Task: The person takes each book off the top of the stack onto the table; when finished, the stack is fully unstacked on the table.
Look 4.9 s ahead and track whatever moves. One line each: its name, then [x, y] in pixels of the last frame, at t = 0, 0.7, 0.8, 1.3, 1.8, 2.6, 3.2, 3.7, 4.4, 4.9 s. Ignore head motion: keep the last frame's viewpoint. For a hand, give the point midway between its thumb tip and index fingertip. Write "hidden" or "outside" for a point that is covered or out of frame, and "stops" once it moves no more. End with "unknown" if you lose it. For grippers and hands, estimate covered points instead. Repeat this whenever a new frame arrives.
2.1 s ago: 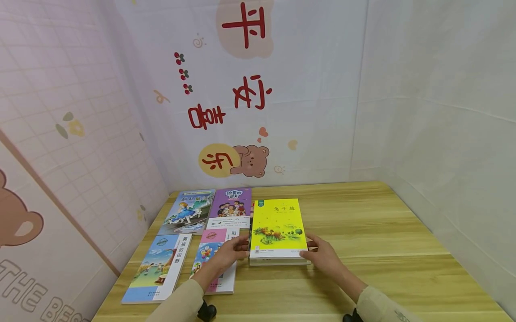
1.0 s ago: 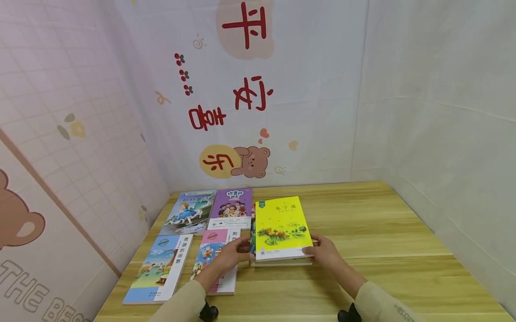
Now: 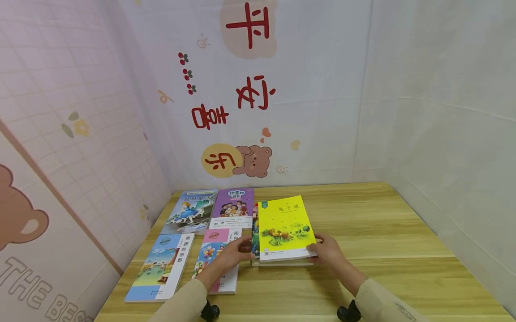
yellow book: [286, 228] [293, 215] [300, 209] [325, 192] [332, 195] [327, 202] stops
dark green comic book: [256, 233] [256, 233] [256, 233] [256, 233] [256, 233] [256, 233] [256, 233] [274, 231] [287, 228] [289, 227]
right hand: [311, 243] [318, 227] [323, 222] [349, 206] [355, 206] [352, 201] [317, 211] [304, 229] [305, 232] [306, 235]

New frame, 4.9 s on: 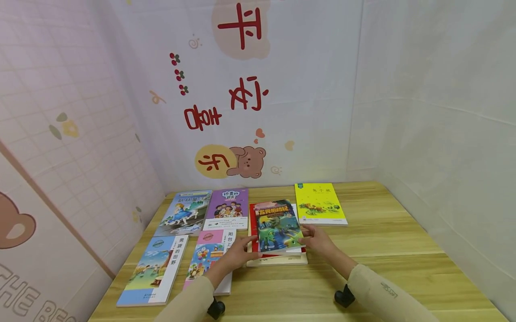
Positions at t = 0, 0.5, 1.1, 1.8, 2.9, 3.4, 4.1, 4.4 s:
dark green comic book: [279, 228] [282, 229] [283, 229] [287, 225] [299, 211] [310, 205] [329, 198] [336, 194]
right hand: [300, 235] [302, 240] [304, 240] [310, 235] [321, 221] [331, 217] [350, 208] [358, 205]

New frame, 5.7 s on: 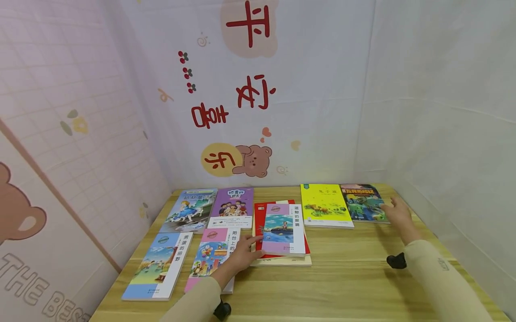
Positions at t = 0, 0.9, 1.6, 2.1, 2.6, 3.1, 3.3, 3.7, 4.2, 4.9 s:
pink and blue whale book: [284, 229] [284, 229] [284, 229] [281, 229] [285, 228] [286, 230] [289, 231] [291, 233] [294, 235] [301, 237]
right hand: [387, 199] [323, 216] [308, 236] [306, 238] [308, 239] [309, 240] [311, 241] [309, 243] [313, 242] [321, 244]

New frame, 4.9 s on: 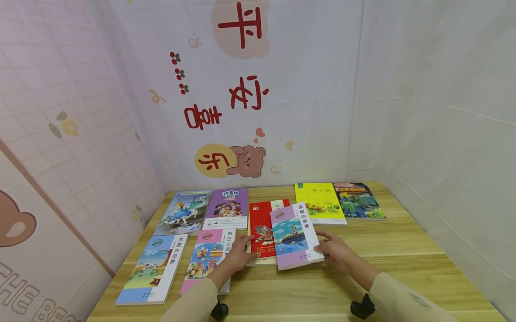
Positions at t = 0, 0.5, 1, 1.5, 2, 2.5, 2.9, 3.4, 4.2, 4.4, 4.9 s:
pink and blue whale book: [296, 235] [311, 233] [332, 243] [335, 254] stops
red book: [261, 227] [261, 227] [261, 227] [261, 227] [261, 227] [261, 227] [271, 228] [270, 227] [270, 229] [272, 228] [275, 229]
right hand: [315, 242] [332, 241] [355, 252] [357, 258] [340, 244] [311, 240] [303, 239] [302, 241] [304, 236] [299, 237] [304, 238]

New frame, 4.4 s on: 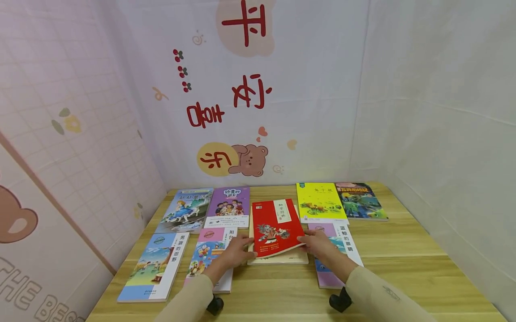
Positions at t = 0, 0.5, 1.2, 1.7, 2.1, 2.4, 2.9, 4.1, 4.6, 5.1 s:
red book: [278, 228] [281, 228] [282, 226] [286, 224] [295, 222] [303, 222] [321, 219] [380, 243] [397, 255] [394, 263]
right hand: [301, 237] [306, 238] [308, 237] [312, 236] [323, 235] [333, 235] [354, 236] [422, 263] [442, 277] unknown

